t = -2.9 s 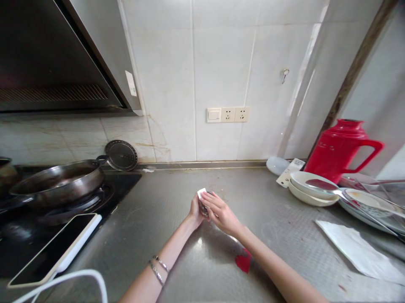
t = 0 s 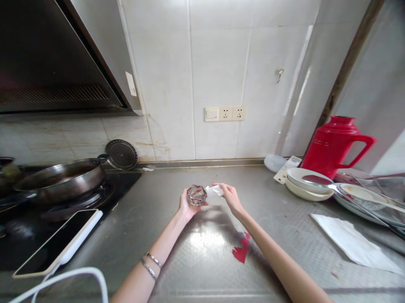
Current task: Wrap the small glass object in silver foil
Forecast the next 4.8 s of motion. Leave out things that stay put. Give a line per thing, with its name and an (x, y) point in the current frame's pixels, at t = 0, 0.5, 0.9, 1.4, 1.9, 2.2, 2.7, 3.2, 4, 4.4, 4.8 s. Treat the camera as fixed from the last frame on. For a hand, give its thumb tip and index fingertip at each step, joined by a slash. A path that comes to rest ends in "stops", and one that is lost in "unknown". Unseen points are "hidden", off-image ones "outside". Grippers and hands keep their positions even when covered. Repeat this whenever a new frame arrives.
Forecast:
small clear glass cup: hidden (197, 197) (198, 196) (202, 193) (202, 191) (204, 192) (204, 192) (202, 193) (204, 194) (205, 196) (208, 201)
small folded silvery-white sheet: (215, 191) (213, 191) (216, 192) (216, 194) (213, 197) (216, 196) (215, 189) (206, 185) (198, 195) (208, 187) (210, 189)
right hand: (219, 183)/(214, 188) (207, 193)/(207, 191) (212, 194)/(212, 186) (213, 190)/(210, 187) (211, 194)/(207, 191) (214, 193)/(211, 190) (218, 185)/(212, 182) (211, 192)/(204, 185) (204, 205)/(195, 195) (213, 197)/(205, 188) (216, 195)/(208, 191)

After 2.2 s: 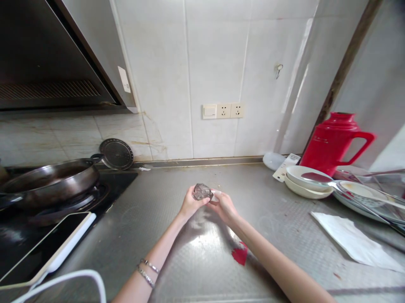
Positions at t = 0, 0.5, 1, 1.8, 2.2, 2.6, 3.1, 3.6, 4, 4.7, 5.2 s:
small clear glass cup: (202, 193) (202, 192) (200, 193) (202, 194) (203, 197) (206, 201) (206, 201) (207, 200) (205, 204) (204, 197) (203, 196)
small folded silvery-white sheet: (214, 196) (213, 189) (203, 185) (195, 196) (206, 187) (208, 189) (209, 190) (211, 189) (203, 193) (209, 188) (208, 187)
left hand: (209, 199)/(201, 188) (209, 200)/(200, 188) (209, 202)/(200, 185) (206, 205)/(201, 186) (208, 211)/(204, 187) (211, 217)/(209, 191) (210, 216)/(209, 190) (212, 216)/(210, 189) (211, 219)/(211, 191) (208, 209)/(207, 190) (207, 205)/(207, 189)
right hand: (212, 193)/(209, 190) (216, 185)/(210, 182) (209, 193)/(202, 185) (201, 207)/(193, 196) (211, 198)/(203, 188) (214, 196)/(206, 191) (216, 195)/(207, 193) (218, 192)/(210, 190) (212, 201)/(203, 195) (216, 195)/(208, 190) (214, 197)/(207, 189)

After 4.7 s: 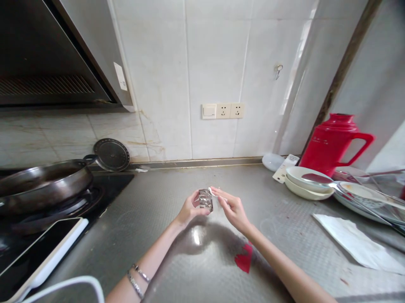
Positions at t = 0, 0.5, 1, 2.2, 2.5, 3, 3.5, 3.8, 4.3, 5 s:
small folded silvery-white sheet: (211, 190) (209, 190) (209, 191) (203, 197) (207, 196) (203, 200) (207, 192) (207, 192) (209, 189) (212, 196)
left hand: (210, 213)/(209, 193) (209, 208)/(208, 192) (211, 209)/(209, 195) (214, 211)/(211, 196) (213, 209)/(208, 198) (213, 209)/(209, 200) (207, 200)/(209, 197) (208, 200)/(209, 197) (206, 196)/(209, 199) (212, 225)/(200, 182)
right hand: (218, 198)/(209, 193) (217, 200)/(208, 191) (216, 202)/(208, 192) (215, 208)/(204, 199) (215, 206)/(205, 198) (213, 211)/(203, 202) (216, 205)/(207, 195) (216, 205)/(208, 194) (205, 216)/(208, 188) (207, 210)/(208, 188)

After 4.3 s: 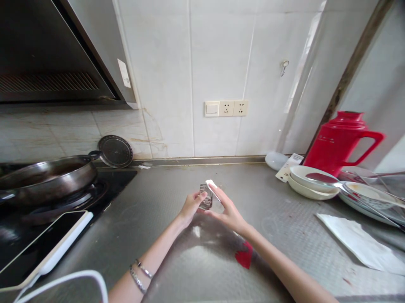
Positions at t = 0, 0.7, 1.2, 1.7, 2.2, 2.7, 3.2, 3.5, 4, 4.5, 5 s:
small folded silvery-white sheet: (211, 185) (214, 192) (209, 192) (206, 192) (206, 191) (207, 190) (207, 191) (203, 196) (203, 195) (209, 191) (209, 190)
left hand: (207, 193)/(210, 195) (213, 221)/(202, 179) (212, 212)/(206, 187) (216, 214)/(209, 188) (215, 214)/(209, 189) (215, 215)/(211, 189) (216, 216)/(212, 191) (216, 214)/(214, 196) (218, 214)/(215, 196) (221, 210)/(216, 193) (220, 210)/(215, 195)
right hand: (207, 212)/(209, 184) (208, 206)/(210, 185) (206, 210)/(207, 186) (209, 211)/(205, 189) (211, 210)/(206, 190) (211, 208)/(206, 189) (214, 205)/(206, 191) (213, 209)/(203, 197) (213, 207)/(202, 196) (218, 202)/(209, 192) (218, 200)/(209, 191)

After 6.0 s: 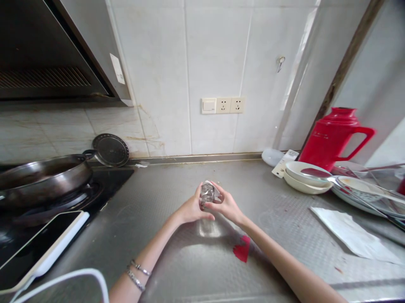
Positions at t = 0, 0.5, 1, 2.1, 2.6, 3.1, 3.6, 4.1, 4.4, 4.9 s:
small folded silvery-white sheet: (209, 185) (205, 183) (205, 184) (204, 185) (206, 182) (207, 182) (205, 184) (205, 185) (201, 189) (203, 190)
left hand: (215, 218)/(206, 183) (212, 207)/(204, 185) (214, 212)/(206, 186) (213, 207)/(205, 186) (216, 207)/(208, 188) (215, 203)/(208, 190) (217, 206)/(211, 191) (216, 205)/(211, 193) (218, 209)/(215, 192) (216, 204)/(212, 195)
right hand: (206, 204)/(208, 182) (207, 201)/(207, 182) (212, 200)/(206, 185) (211, 202)/(203, 188) (214, 199)/(206, 185) (215, 197)/(207, 184) (214, 198)/(205, 187) (214, 198)/(205, 189) (211, 203)/(200, 193) (213, 201)/(203, 194)

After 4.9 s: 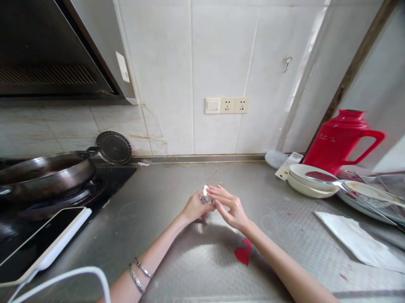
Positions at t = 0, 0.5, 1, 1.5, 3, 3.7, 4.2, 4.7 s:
small folded silvery-white sheet: (206, 190) (208, 186) (207, 182) (209, 183) (209, 183) (204, 191) stops
left hand: (218, 205)/(215, 195) (218, 205)/(212, 193) (216, 200)/(212, 197) (218, 219)/(210, 183) (216, 205)/(207, 187) (217, 211)/(214, 190) (217, 207)/(210, 191) (217, 207)/(209, 190)
right hand: (216, 202)/(206, 194) (219, 196)/(209, 191) (208, 212)/(209, 182) (208, 206)/(209, 183) (215, 199)/(209, 184) (213, 206)/(203, 194) stops

